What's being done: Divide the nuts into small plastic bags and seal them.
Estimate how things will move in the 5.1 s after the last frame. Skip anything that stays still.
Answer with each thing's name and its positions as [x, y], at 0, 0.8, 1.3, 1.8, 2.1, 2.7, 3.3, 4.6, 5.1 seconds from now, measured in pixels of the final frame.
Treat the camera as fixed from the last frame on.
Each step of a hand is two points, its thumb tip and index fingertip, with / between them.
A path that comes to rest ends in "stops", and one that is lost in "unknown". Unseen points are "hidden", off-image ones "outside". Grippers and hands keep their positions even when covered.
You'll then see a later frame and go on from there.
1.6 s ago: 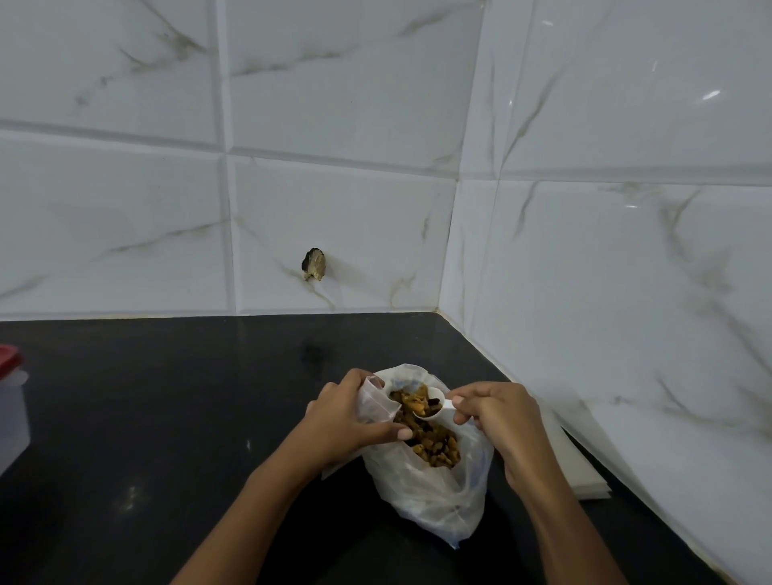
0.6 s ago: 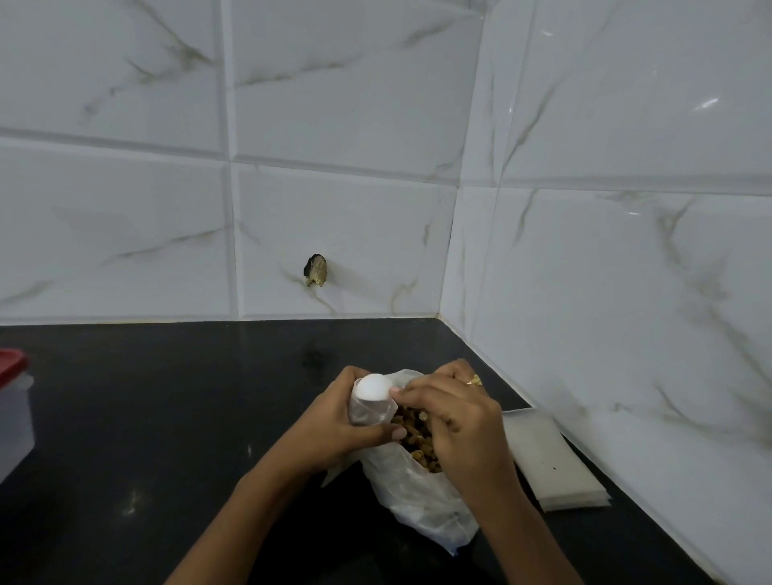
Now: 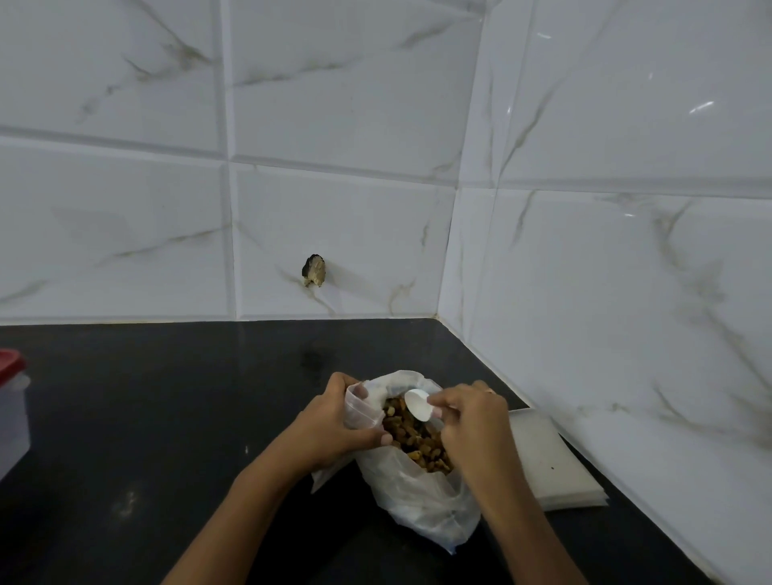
white plastic measuring spoon: [426, 408] [418, 414] [416, 421] [436, 407] [431, 387] [382, 389] [388, 391] [382, 407] [396, 389]
left hand: [389, 430]/[369, 387] [389, 432]/[369, 389] [394, 430]/[374, 391] [413, 433]/[381, 387] [402, 422]/[380, 383] [398, 422]/[376, 378] [399, 415]/[377, 378] [412, 430]/[381, 383] [405, 422]/[379, 381]
right hand: [442, 396]/[428, 381] [429, 406]/[420, 399] [428, 411]/[413, 408] [448, 404]/[439, 402] [443, 386]/[429, 379] [416, 387]/[394, 385] [414, 388]/[394, 388] [410, 387]/[401, 397] [428, 388]/[406, 384]

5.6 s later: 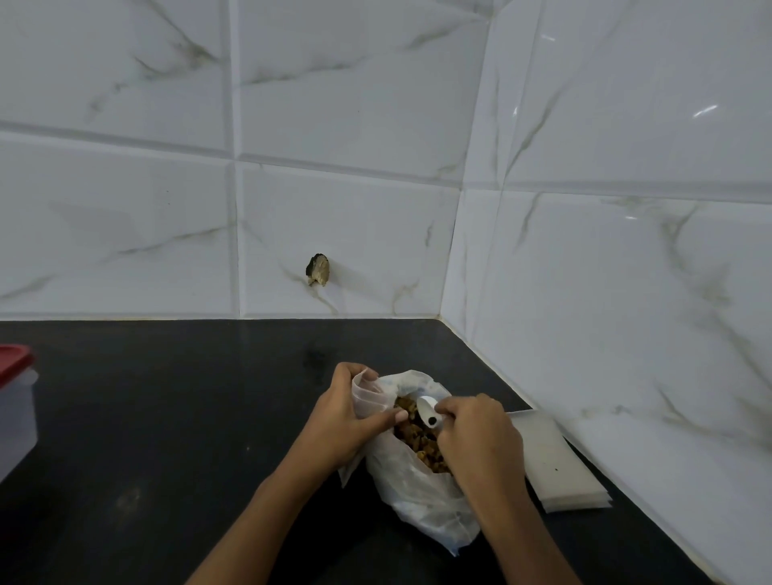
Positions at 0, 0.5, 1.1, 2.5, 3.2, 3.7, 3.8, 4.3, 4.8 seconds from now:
white plastic measuring spoon: [432, 413] [433, 420] [434, 428] stops
small clear zip bag: [367, 413] [342, 413] [225, 416] [235, 419] [240, 423] [238, 418] [239, 418] [241, 415] [171, 412]
left hand: [403, 405]/[377, 369] [374, 409]/[333, 360] [218, 374]/[227, 374] [218, 378]/[221, 386] [223, 371]/[222, 391] [218, 365]/[228, 387] [219, 370]/[227, 386] [223, 379]/[223, 380] [138, 388]/[124, 377]
right hand: [444, 402]/[432, 385] [349, 385]/[346, 374] [254, 384]/[259, 356] [255, 384]/[252, 389] [253, 387]/[250, 390] [271, 384]/[267, 389] [270, 383]/[266, 387] [248, 406]/[256, 391] [194, 400]/[193, 391]

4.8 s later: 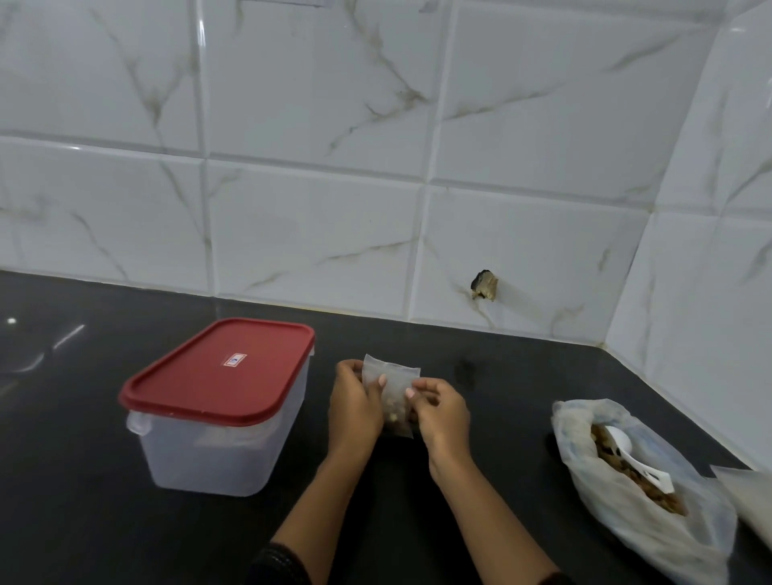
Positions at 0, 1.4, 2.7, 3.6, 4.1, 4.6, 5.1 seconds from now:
small clear zip bag: [392, 394] [360, 405] stops
small clear zip bag: hidden hidden outside [645, 414] [626, 414] [608, 449] [554, 455]
left hand: [378, 371]/[366, 360] [507, 386]/[471, 337] outside [708, 471]/[618, 353] [670, 461]/[617, 350] [657, 469]/[622, 409] [599, 467]/[578, 417]
right hand: [410, 388]/[409, 381] [542, 414]/[536, 368] outside [650, 381]/[635, 406] [626, 388]/[605, 416] [636, 367]/[591, 430] [648, 454]/[646, 465]

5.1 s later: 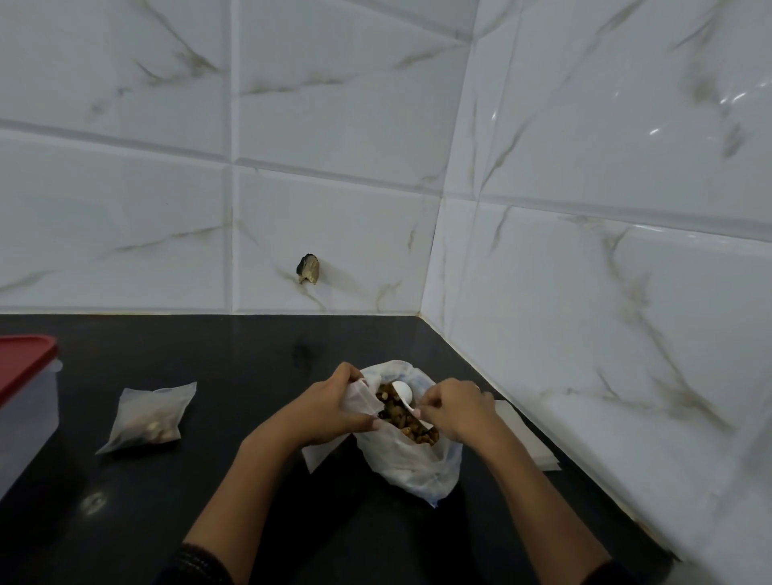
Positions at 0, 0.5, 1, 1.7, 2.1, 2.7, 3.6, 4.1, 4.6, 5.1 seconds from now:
white plastic measuring spoon: [411, 405] [406, 397] [409, 405] [424, 398] [429, 368] [382, 384] [403, 402] [420, 409] [430, 398] [438, 374]
small clear zip bag: [345, 420] [343, 428] [354, 426] [357, 416] [357, 415] [351, 412] [345, 426] [363, 423] [351, 418] [358, 413]
left hand: [379, 421]/[367, 382] [375, 431]/[365, 386] [379, 425]/[368, 381] [389, 410]/[364, 363] [400, 410]/[368, 363] [391, 405]/[375, 370] [376, 420]/[348, 378] [388, 415]/[368, 381] [392, 407]/[360, 366] [401, 407]/[378, 366]
right hand: [419, 400]/[422, 409] [419, 400]/[414, 391] [421, 392]/[411, 394] [448, 396]/[436, 397] [452, 369]/[437, 373] [404, 374]/[392, 380] [418, 393]/[403, 391] [434, 406]/[424, 410] [457, 404]/[440, 399] [464, 379]/[446, 378]

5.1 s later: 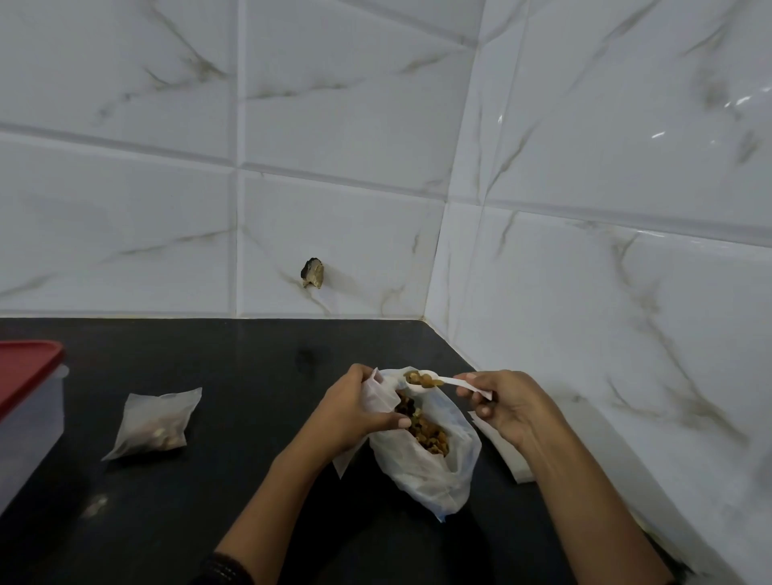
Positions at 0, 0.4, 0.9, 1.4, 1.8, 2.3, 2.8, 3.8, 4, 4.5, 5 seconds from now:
white plastic measuring spoon: [446, 381] [390, 385] [382, 387] [417, 368] [423, 408] [423, 417] [439, 423] [420, 372] [386, 392] [381, 393] [413, 372]
small clear zip bag: [364, 420] [356, 417] [354, 418] [361, 419] [348, 438] [358, 439] [377, 430] [367, 423] [360, 419] [357, 421] [364, 414]
left hand: [408, 414]/[384, 372] [399, 408]/[379, 372] [395, 407]/[377, 373] [399, 404]/[374, 371] [386, 425]/[365, 384] [389, 424]/[363, 384] [407, 417]/[384, 385] [416, 421]/[384, 374] [399, 413]/[384, 378] [394, 413]/[378, 379] [398, 406]/[379, 370]
right hand: [471, 385]/[454, 384] [406, 374]/[391, 377] [416, 378]/[394, 378] [442, 369]/[426, 365] [441, 409]/[425, 405] [435, 396]/[423, 398] [456, 424]/[443, 427] [448, 373]/[434, 372] [411, 389]/[393, 392] [408, 387]/[395, 388] [436, 373]/[422, 368]

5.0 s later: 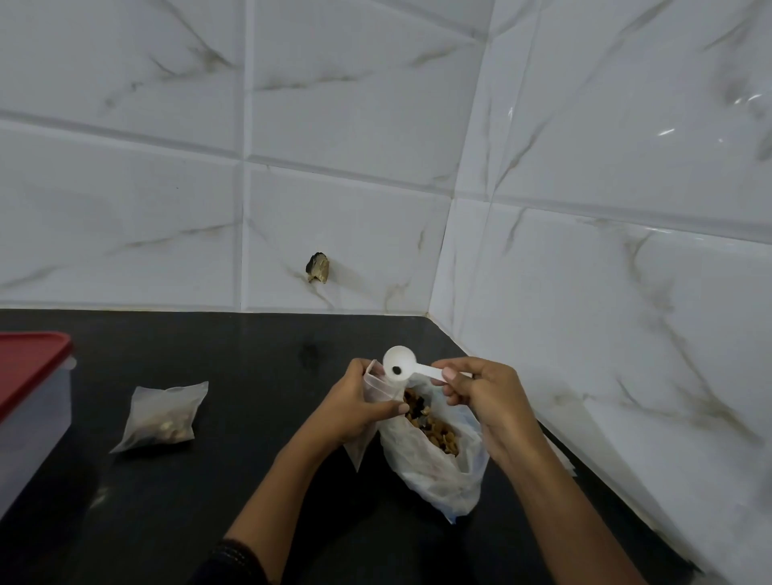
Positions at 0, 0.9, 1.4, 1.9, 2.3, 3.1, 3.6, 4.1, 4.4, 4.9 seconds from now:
white plastic measuring spoon: [420, 368] [433, 420] stops
small clear zip bag: [372, 410] [328, 399] [263, 397] [270, 396] [273, 396] [271, 397] [267, 394] [270, 400] [202, 406] [158, 411]
left hand: [407, 402]/[387, 366] [355, 391]/[323, 352] [251, 357]/[261, 366] [252, 357]/[268, 365] [262, 358]/[276, 365] [257, 358]/[270, 367] [242, 358]/[262, 370] [249, 378]/[237, 359] [169, 389]/[167, 370] [130, 415]/[103, 393]
right hand: [445, 370]/[431, 364] [327, 376]/[322, 366] [292, 370]/[303, 348] [302, 365]/[309, 345] [286, 369]/[288, 373] [299, 366]/[298, 373] [283, 371]/[288, 364] [278, 393]/[296, 380] [221, 402]/[220, 395] [191, 419]/[184, 394]

